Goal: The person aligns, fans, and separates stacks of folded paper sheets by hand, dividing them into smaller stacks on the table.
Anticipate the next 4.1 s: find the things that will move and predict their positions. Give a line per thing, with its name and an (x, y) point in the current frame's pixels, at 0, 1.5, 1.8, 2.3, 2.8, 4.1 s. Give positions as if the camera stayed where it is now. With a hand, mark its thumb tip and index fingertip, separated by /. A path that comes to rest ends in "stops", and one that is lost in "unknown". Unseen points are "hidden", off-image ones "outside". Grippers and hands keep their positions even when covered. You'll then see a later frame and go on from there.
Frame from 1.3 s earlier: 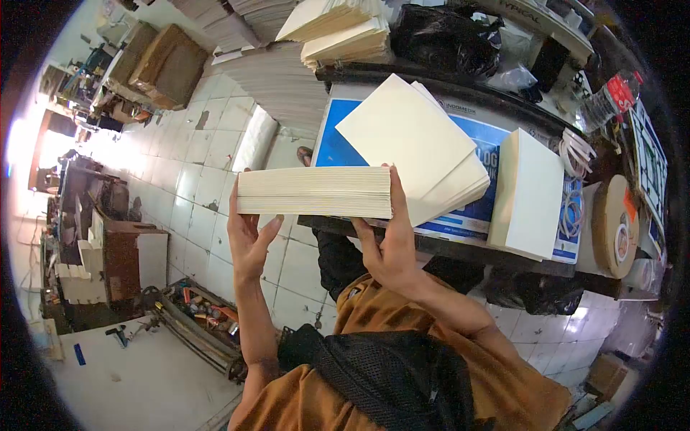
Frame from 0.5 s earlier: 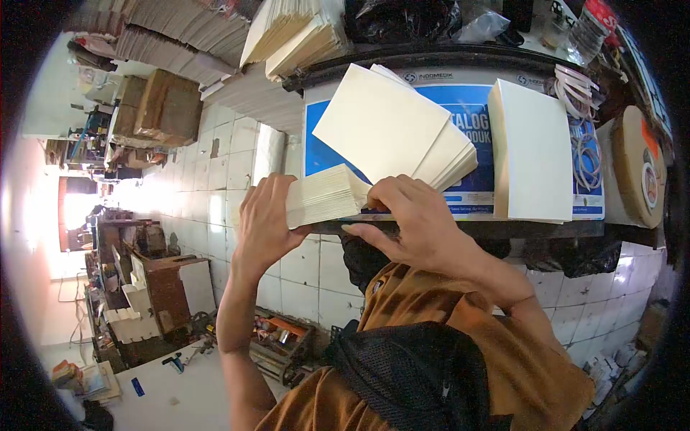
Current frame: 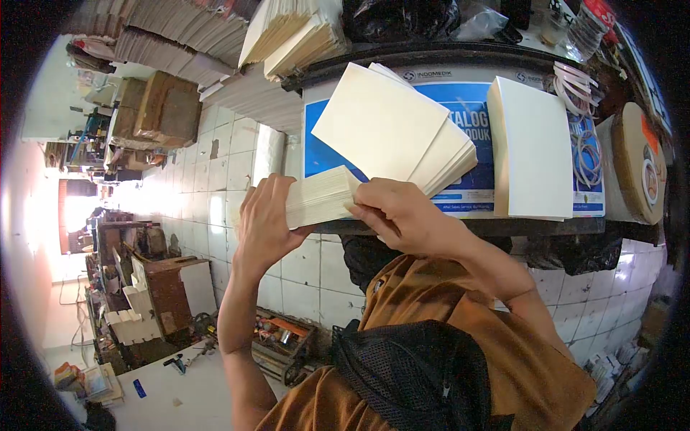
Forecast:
squared stack of cream folded sheets: (307, 200) (305, 200) (304, 199) (304, 197) (302, 198) (296, 218)
left hand: (310, 220)/(296, 186) (310, 220)/(294, 186) (311, 219)/(295, 187) (317, 216)/(294, 182) (312, 216)/(293, 183) (281, 229)/(258, 219)
right hand: (354, 212)/(361, 207) (365, 213)/(368, 185) (360, 204)/(373, 178) (373, 225)/(364, 201) (367, 224)/(363, 204) (364, 249)/(400, 160)

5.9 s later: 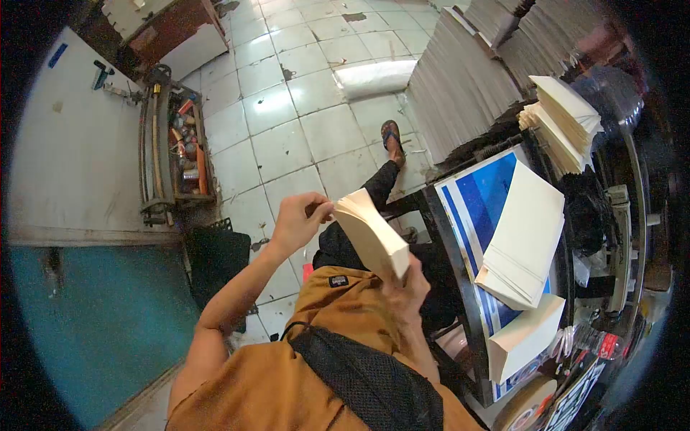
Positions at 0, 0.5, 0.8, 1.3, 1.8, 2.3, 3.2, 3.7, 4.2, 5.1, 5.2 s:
squared stack of cream folded sheets: (372, 234) (348, 246) (354, 244) (354, 245) (349, 245) (358, 244) (351, 244) (359, 245) (360, 245) (335, 266) (336, 272)
left hand: (330, 206)/(329, 208) (295, 190)/(302, 201) (314, 207)/(314, 211) (325, 215)/(319, 215) (314, 208)/(312, 219) (306, 197)/(304, 208) (323, 212)/(315, 214) (301, 207)/(304, 215) (327, 215)/(324, 216) (278, 207)/(281, 216) (291, 198)/(290, 205)
right hand: (389, 263)/(401, 251) (363, 277)/(374, 261) (368, 276)/(380, 259) (369, 277)/(379, 259) (365, 276)/(377, 258) (371, 274)/(384, 259) (365, 274)/(375, 258) (371, 273)/(384, 259) (372, 273)/(384, 260) (362, 297)/(369, 278) (362, 303)/(369, 284)

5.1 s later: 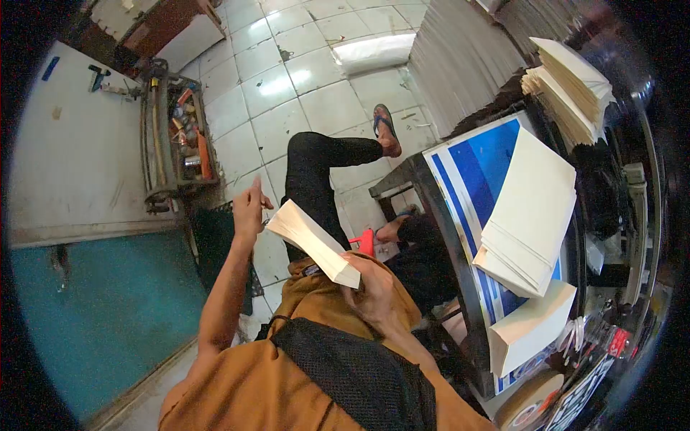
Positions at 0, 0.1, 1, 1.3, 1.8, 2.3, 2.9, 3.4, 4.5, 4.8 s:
squared stack of cream folded sheets: (313, 244) (313, 250) (325, 225) (322, 221) (322, 261) (333, 284) (334, 293) (345, 262) (433, 198) (390, 157)
left hand: (262, 185)/(266, 194) (272, 174)/(273, 182) (299, 165)/(297, 181) (302, 168)/(299, 179) (284, 173)/(288, 193) (256, 184)/(260, 185) (256, 180)/(264, 189) (332, 138)/(332, 145) (371, 184)/(358, 159) (356, 153)/(342, 136)
right hand: (344, 277)/(348, 257) (343, 284)/(348, 263) (349, 266)/(357, 241) (348, 260)/(354, 232) (350, 295)/(355, 273) (351, 310)/(356, 290) (342, 317)/(348, 295) (344, 289)/(350, 268) (467, 261)/(500, 214) (553, 227)/(575, 237)

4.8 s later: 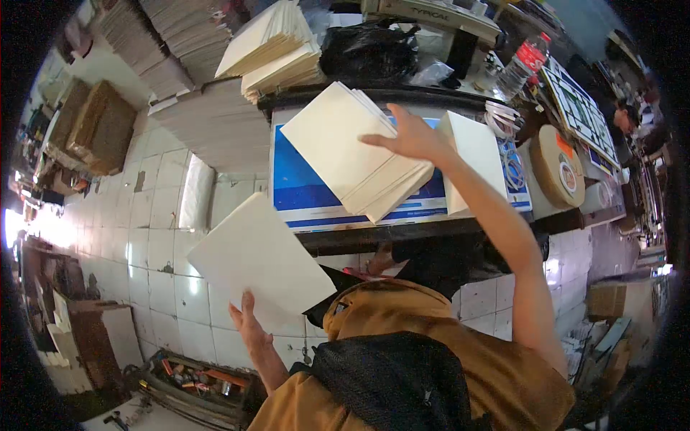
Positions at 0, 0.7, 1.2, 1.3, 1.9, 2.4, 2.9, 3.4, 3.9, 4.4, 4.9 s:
squared stack of cream folded sheets: (260, 265) (246, 280) (285, 203) (299, 195) stops
fanned stack of cream folded sheets: (356, 151) (354, 159) (415, 76) (444, 59) (482, 148) (425, 127) (442, 125) (426, 161) (426, 164) (406, 164) (402, 164)
left hand: (247, 291)/(236, 288) (239, 308)/(233, 305) (260, 214)/(258, 212) (273, 199)/(270, 207) (399, 218)/(438, 164) (417, 208)/(391, 152) (398, 189)/(385, 140) (400, 182)/(393, 139) (416, 184)/(390, 123) (372, 202)/(345, 161) (367, 193)/(339, 164)
right hand: (362, 142)/(391, 107) (362, 138)/(370, 138) (443, 75)/(442, 63) (494, 66)/(479, 55) (502, 183)/(517, 159) (475, 208)/(479, 181) (456, 223)/(461, 197) (430, 208)/(441, 186) (475, 236)/(482, 152) (511, 215)/(482, 139) (516, 191)/(484, 139)

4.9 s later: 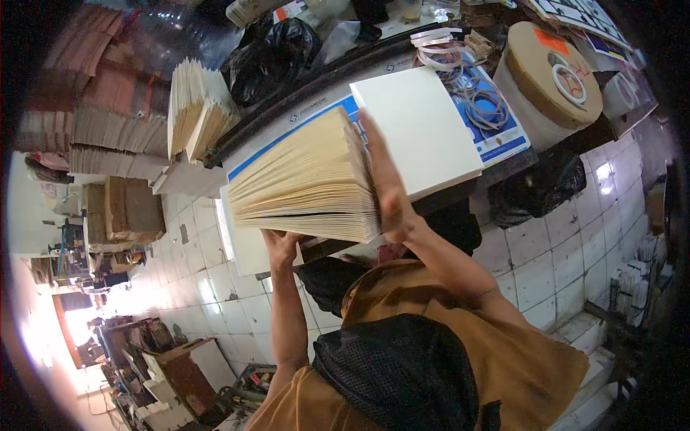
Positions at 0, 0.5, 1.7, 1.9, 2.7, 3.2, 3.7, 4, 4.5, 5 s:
squared stack of cream folded sheets: (248, 246) (248, 246) (248, 246) (248, 246) (248, 246) (248, 246) (248, 246) (246, 265) (208, 194) (222, 206)
fanned stack of cream folded sheets: (309, 181) (309, 195) (229, 212) (250, 215) (326, 200) (225, 207) (253, 232) (238, 239) (253, 203) (269, 216)
left hand: (293, 221)/(268, 199) (300, 222)/(281, 200) (208, 245)/(215, 217) (239, 246)/(251, 211) (337, 226)/(324, 188) (179, 268)/(173, 223) (231, 224)/(242, 216) (218, 236)/(233, 226) (243, 270)/(181, 231) (248, 278)/(216, 230)
right hand: (393, 200)/(367, 116) (380, 298)/(376, 157) (305, 258)/(316, 206) (311, 278)/(341, 206) (357, 229)/(385, 201) (298, 229)/(311, 185) (266, 251)/(273, 204) (253, 258)/(258, 204) (293, 195)/(295, 167) (291, 214)/(303, 176)

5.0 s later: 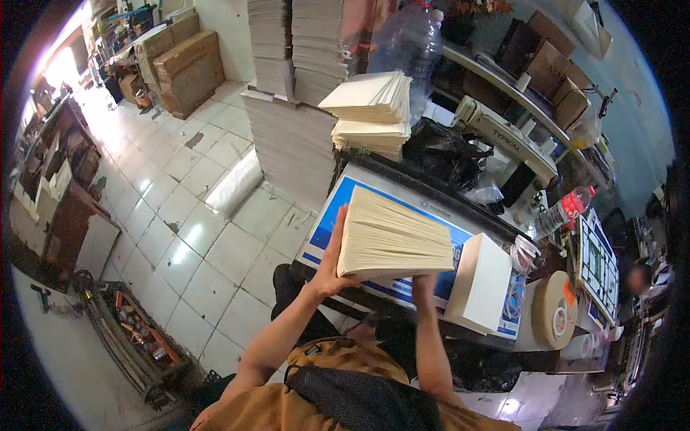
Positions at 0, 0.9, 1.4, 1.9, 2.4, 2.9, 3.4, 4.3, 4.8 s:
squared stack of cream folded sheets: (399, 217) (361, 250) (362, 286) stops
fanned stack of cream folded sheets: (396, 252) (363, 230) (363, 229) (372, 231) (373, 234) (453, 265) (420, 238) (399, 236) (391, 241)
left hand: (361, 279)/(341, 211) (345, 228)/(334, 234) (347, 228)/(329, 230) (365, 227)/(335, 226) (369, 231)/(346, 221) (438, 254)/(476, 216) (340, 175)/(320, 171) (343, 218)/(328, 224) (356, 214)/(356, 218)
right hand: (403, 265)/(416, 248) (377, 239)/(385, 239) (377, 238)/(383, 235) (384, 239)/(385, 237) (392, 237)/(386, 233) (466, 274)/(526, 205) (438, 259)/(435, 252) (423, 254)/(412, 246) (413, 253)/(403, 250)

